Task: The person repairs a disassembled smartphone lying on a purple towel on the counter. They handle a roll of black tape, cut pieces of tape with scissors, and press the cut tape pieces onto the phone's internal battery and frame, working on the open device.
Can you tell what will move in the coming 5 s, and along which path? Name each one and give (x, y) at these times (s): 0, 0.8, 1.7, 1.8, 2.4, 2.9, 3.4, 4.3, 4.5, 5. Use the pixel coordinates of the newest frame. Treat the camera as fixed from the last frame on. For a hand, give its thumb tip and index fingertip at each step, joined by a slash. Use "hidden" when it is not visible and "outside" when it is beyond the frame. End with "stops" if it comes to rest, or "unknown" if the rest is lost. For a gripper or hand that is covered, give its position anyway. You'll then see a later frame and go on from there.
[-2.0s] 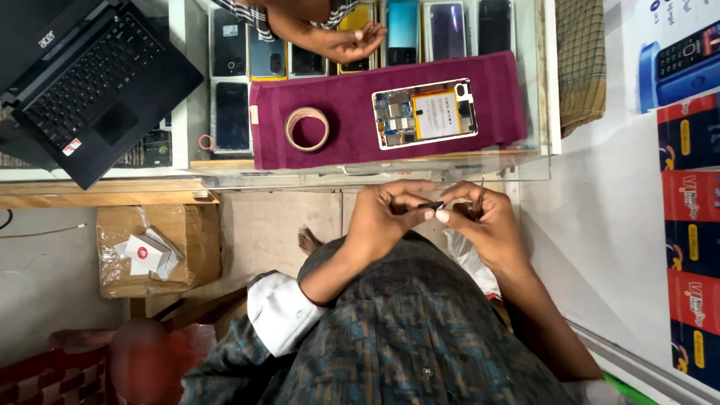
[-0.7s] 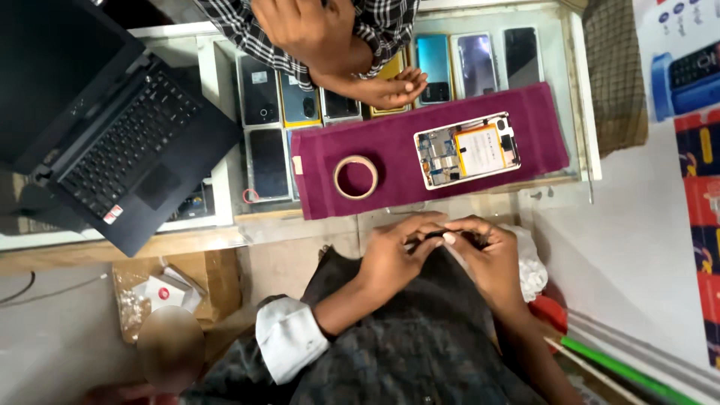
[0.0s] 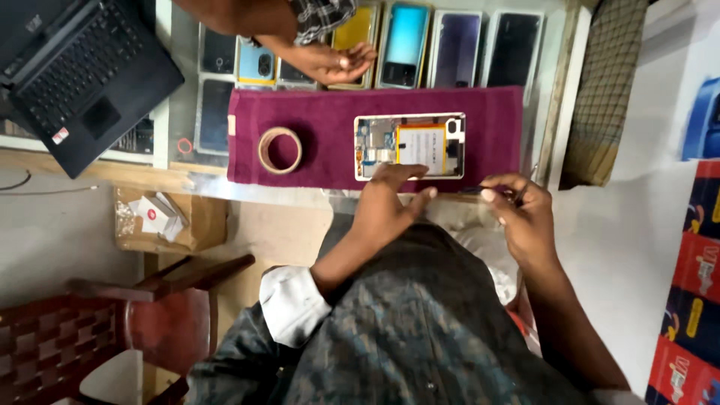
metal tweezers: (495, 192) (465, 177) (455, 177) (459, 171) (464, 156) (462, 159) (493, 117) (430, 110) stops
small piece of black tape: (469, 190) (452, 164) (452, 165) (451, 161) (435, 168) (442, 154) (449, 146) stops
left hand: (431, 197)/(423, 171) (425, 183)/(434, 121) (428, 177)/(432, 118) (424, 179)/(432, 120) (428, 175)/(435, 118) (428, 172)/(431, 112) (428, 174)/(430, 111) (425, 176)/(425, 110) stops
right hand: (485, 197)/(486, 187) (451, 197)/(467, 171) (450, 176)/(468, 154) (456, 169)/(461, 157) (455, 173)/(442, 177) (444, 149)/(447, 157) (480, 131)/(497, 117) (440, 123)/(434, 117) (442, 122)/(435, 119) (447, 121)/(437, 110)

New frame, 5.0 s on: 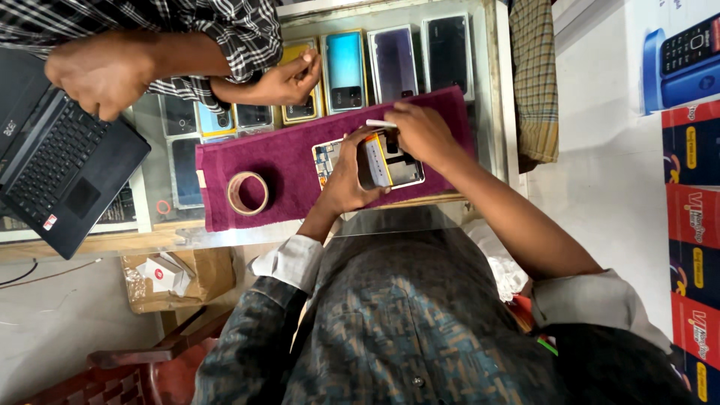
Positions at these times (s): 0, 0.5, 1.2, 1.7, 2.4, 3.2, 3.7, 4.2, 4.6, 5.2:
metal tweezers: (385, 124) (389, 129) (402, 148) (434, 162) (427, 189) (405, 171) (401, 169) (397, 174) (402, 177) (411, 183)
right hand: (402, 132)/(390, 124) (399, 142)/(392, 138) (401, 164)/(397, 155) (436, 153)/(422, 152) (418, 188)/(421, 171) (402, 172)/(406, 169) (400, 169)/(402, 166) (397, 168)/(402, 163) (398, 168)/(402, 159) (402, 174)/(403, 171)

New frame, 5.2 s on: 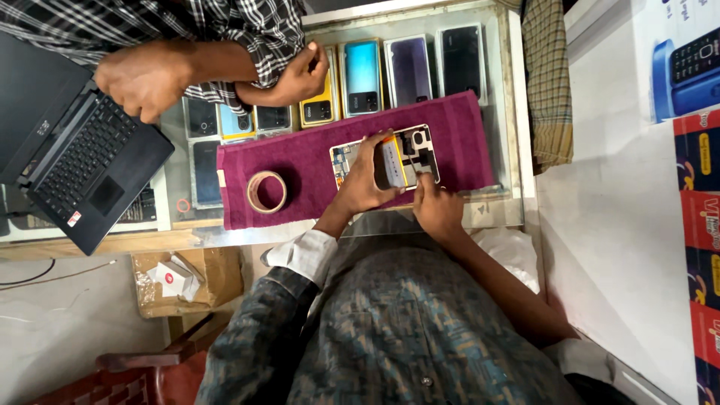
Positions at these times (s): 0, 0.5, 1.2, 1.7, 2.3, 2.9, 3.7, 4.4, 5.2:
roll of black tape: (267, 191) (267, 191) (267, 191) (267, 191) (267, 191) (267, 191) (269, 187) (219, 200) (273, 244)
metal tweezers: (426, 185) (434, 190) (410, 152) (409, 157) (393, 189) (395, 203) (371, 174) (282, 206) hidden
white phone battery with yellow edges: (391, 163) (394, 162) (394, 164) (386, 170) (372, 179) (357, 178) (333, 186) stops
left hand: (402, 190)/(388, 129) (404, 189)/(390, 127) (399, 191)/(363, 120) (364, 189)/(361, 179) (348, 181)/(342, 173) (342, 165)/(338, 155) (283, 209)/(276, 200) (249, 241)/(235, 226) (281, 278)/(299, 258)
right hand: (418, 177)/(419, 173) (432, 195)/(434, 184) (399, 164)/(409, 164) (396, 174)/(400, 172) (382, 197)/(380, 199) (389, 213)/(388, 217) (373, 184)/(368, 187) (265, 216)/(269, 206) (335, 235)/(339, 222)

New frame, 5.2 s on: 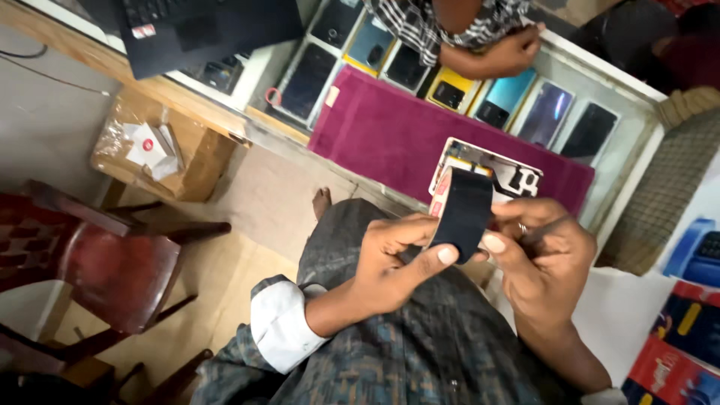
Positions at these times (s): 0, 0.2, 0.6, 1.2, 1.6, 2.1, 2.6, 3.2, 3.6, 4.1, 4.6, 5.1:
roll of black tape: (461, 214) (475, 227) (462, 208) (419, 173) (394, 182) (400, 186) (413, 222) (375, 268) (375, 279) (378, 281) stops
metal tweezers: hidden hidden hidden (423, 272) (411, 256) (454, 245) (457, 217) (442, 262) (425, 302) (420, 304) (451, 285) (423, 313)
left hand: (451, 249)/(469, 240) (450, 253)/(474, 247) (449, 256)/(458, 239) (406, 201)/(431, 195) (374, 177)/(407, 172) (377, 182)/(411, 169) (402, 183)/(419, 203) (397, 199)/(411, 200) (409, 201)/(431, 195) (412, 208)/(429, 202) (407, 204)/(421, 189) (416, 211)/(427, 202)
right hand: (494, 234)/(506, 226) (498, 250)/(507, 229) (477, 253)/(497, 234) (431, 216)/(430, 211) (399, 222)/(410, 199) (418, 216)/(440, 196) (422, 231)/(434, 178) (410, 261)/(413, 249) (420, 277)/(412, 264) (433, 281)/(411, 268) (411, 267)/(418, 250) (449, 285)/(414, 268)

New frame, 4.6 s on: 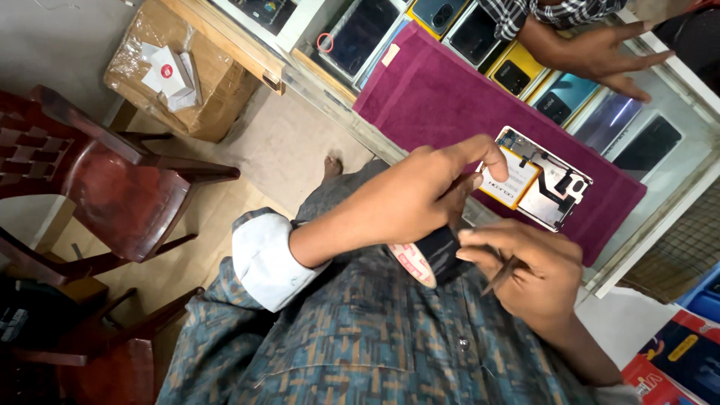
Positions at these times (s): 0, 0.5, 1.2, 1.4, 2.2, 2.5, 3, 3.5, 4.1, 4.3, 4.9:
roll of black tape: (428, 255) (429, 260) (427, 265) (431, 263) (428, 266) (427, 266) (439, 267) (443, 268) (437, 262) (439, 262) (436, 247)
metal tweezers: (501, 276) (467, 299) (468, 297) (499, 292) (467, 298) (468, 301) (521, 291) (469, 308) (485, 277) (490, 260) (477, 306)
left hand: (475, 183)/(496, 169) (483, 192)/(500, 184) (481, 195)/(496, 185) (482, 194)/(498, 181) (474, 192)/(486, 188) (474, 193)/(485, 189) (486, 201)/(503, 186) (492, 206)/(514, 195) (490, 196)/(505, 192) (498, 197)/(513, 194) (497, 179)/(505, 183)
right hand: (458, 250)/(470, 234) (497, 275)/(468, 252) (486, 274)/(468, 257) (467, 257)/(474, 247) (479, 272)/(464, 255) (480, 275)/(469, 254) (488, 250)/(490, 241) (487, 282)/(489, 256) (479, 270)/(488, 254) (487, 266)/(488, 252) (479, 250)/(492, 250)

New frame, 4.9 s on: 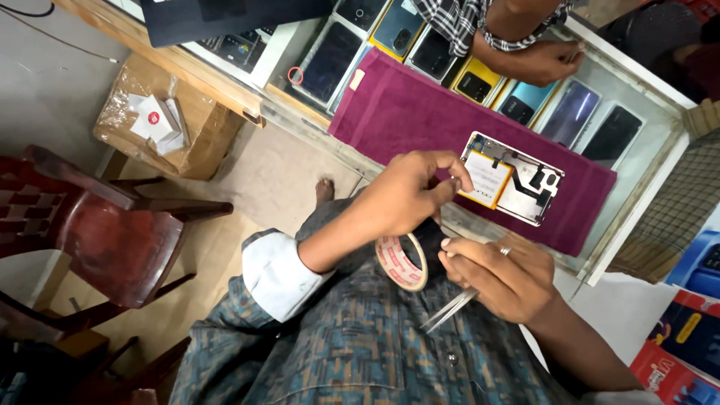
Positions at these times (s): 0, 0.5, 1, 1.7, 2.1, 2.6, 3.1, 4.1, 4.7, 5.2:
roll of black tape: (407, 256) (421, 245) (422, 238) (443, 213) (453, 234) (443, 240) (428, 211) (415, 219) (417, 221) (423, 226)
metal tweezers: (450, 309) (469, 275) (489, 281) (503, 230) (520, 224) (484, 216) (463, 205) (444, 212) (450, 221) (440, 222)
left hand: (455, 185)/(464, 188) (439, 287)/(448, 201) (443, 270)/(437, 189) (464, 224)/(465, 192) (473, 204)/(461, 185) (466, 190)/(454, 168) (443, 156)/(430, 144) (423, 168)/(412, 156) (424, 165)/(410, 155) (438, 169)/(424, 157)
right hand: (446, 254)/(457, 253) (449, 242)/(485, 230) (461, 256)/(512, 232) (481, 205)/(550, 176) (494, 208)/(553, 182) (451, 244)/(469, 214) (434, 206)/(462, 194) (421, 213)/(439, 208) (458, 237)/(464, 223) (453, 247)/(459, 234)

